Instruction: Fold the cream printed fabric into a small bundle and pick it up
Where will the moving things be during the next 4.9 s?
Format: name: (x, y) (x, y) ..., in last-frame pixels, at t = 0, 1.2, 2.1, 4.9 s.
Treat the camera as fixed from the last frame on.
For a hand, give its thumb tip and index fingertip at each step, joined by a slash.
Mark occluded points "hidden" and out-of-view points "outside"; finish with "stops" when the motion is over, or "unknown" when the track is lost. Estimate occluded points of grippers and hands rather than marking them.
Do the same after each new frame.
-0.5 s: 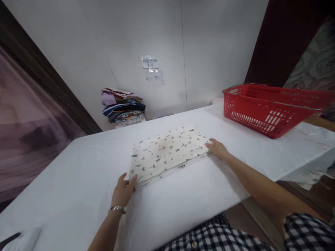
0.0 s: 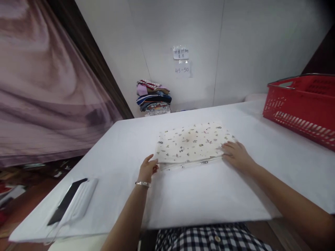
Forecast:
left hand: (158, 160)/(154, 156) (159, 159)/(153, 158) (160, 152)/(154, 146) unknown
right hand: (225, 155)/(221, 147) (238, 145)/(235, 141) (228, 144)/(228, 135) unknown

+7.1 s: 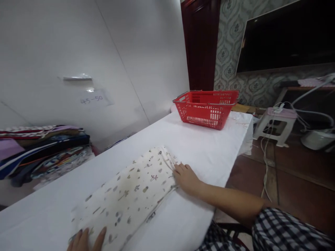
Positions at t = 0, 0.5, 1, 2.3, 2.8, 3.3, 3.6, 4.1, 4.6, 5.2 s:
cream printed fabric: (131, 197) (135, 192) (138, 196) (144, 193) (143, 194) (144, 195) (145, 194) (144, 194) (142, 194) (141, 195)
right hand: (178, 179)/(175, 174) (180, 161)/(177, 160) (179, 161)/(175, 161) (165, 151)/(166, 150) (163, 149)/(164, 148) unknown

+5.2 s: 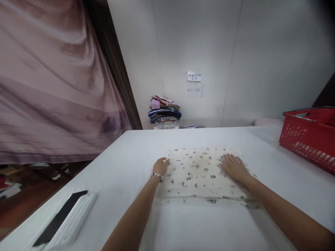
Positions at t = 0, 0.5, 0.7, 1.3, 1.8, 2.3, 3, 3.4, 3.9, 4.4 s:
left hand: (169, 160)/(167, 159) (170, 152)/(167, 153) (168, 152)/(166, 152) (169, 149)/(166, 149) (167, 152)/(166, 154) (168, 160)/(167, 164) (166, 187)/(159, 193) (163, 188)/(158, 193) (183, 197)/(184, 192) (185, 197)/(187, 195)
right hand: (222, 165)/(224, 158) (222, 168)/(223, 160) (222, 169)/(223, 160) (222, 169)/(223, 160) (222, 169)/(224, 161) (222, 168)/(223, 161) (222, 167)/(223, 160) (224, 165)/(224, 159) (234, 191)/(228, 179) (233, 199)/(224, 193)

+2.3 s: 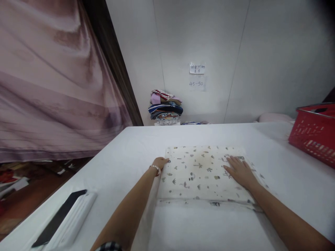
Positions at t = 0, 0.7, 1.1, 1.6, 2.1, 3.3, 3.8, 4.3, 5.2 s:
cream printed fabric: (207, 173) (207, 172) (204, 172) (209, 173) (209, 173) (201, 171) (203, 175) (204, 178) (203, 177)
left hand: (169, 158)/(168, 162) (167, 187)/(159, 192) (163, 188)/(159, 192) (185, 198)/(185, 193) (187, 198)/(189, 196) (168, 193)/(175, 187) (172, 193)/(174, 183) (168, 149)/(166, 151) (178, 148)/(174, 144)
right hand: (226, 167)/(227, 159) (226, 166)/(226, 158) (228, 164)/(228, 157) (239, 193)/(232, 180) (238, 201)/(228, 194) (231, 161)/(234, 153) (228, 152)/(231, 147) stops

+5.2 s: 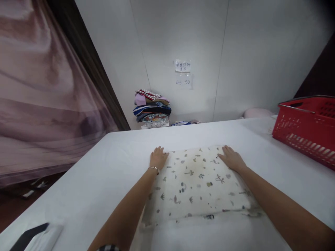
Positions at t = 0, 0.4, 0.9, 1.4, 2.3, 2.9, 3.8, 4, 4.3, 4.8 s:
cream printed fabric: (196, 183) (197, 182) (197, 180) (195, 178) (201, 181) stops
left hand: (167, 154)/(162, 149) (172, 157)/(165, 151) (172, 157)/(164, 151) (169, 183)/(165, 170) (173, 217)/(174, 206) (173, 202)/(169, 209) (175, 213)/(175, 206) (178, 212)/(178, 203) (182, 212)/(183, 200) (171, 208)/(181, 200)
right hand: (219, 155)/(222, 148) (219, 154)/(222, 148) (197, 155)/(198, 148) (229, 186)/(224, 171) (230, 209)/(220, 198) (228, 207)/(220, 199) (231, 204)/(219, 199) (231, 201)/(219, 195) (229, 192)/(219, 187) (230, 193)/(219, 188)

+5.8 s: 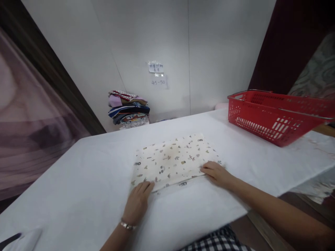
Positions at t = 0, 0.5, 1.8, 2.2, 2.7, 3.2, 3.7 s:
left hand: (143, 195)/(154, 185) (153, 183)/(151, 174) (169, 173)/(170, 173) (166, 180)/(173, 181) (180, 179)/(179, 178) stops
right hand: (207, 174)/(200, 173) (203, 164)/(202, 155) (211, 163)/(210, 165) (213, 169)/(208, 170) (211, 171)/(208, 171) (213, 168)/(211, 171) (212, 174)/(208, 170)

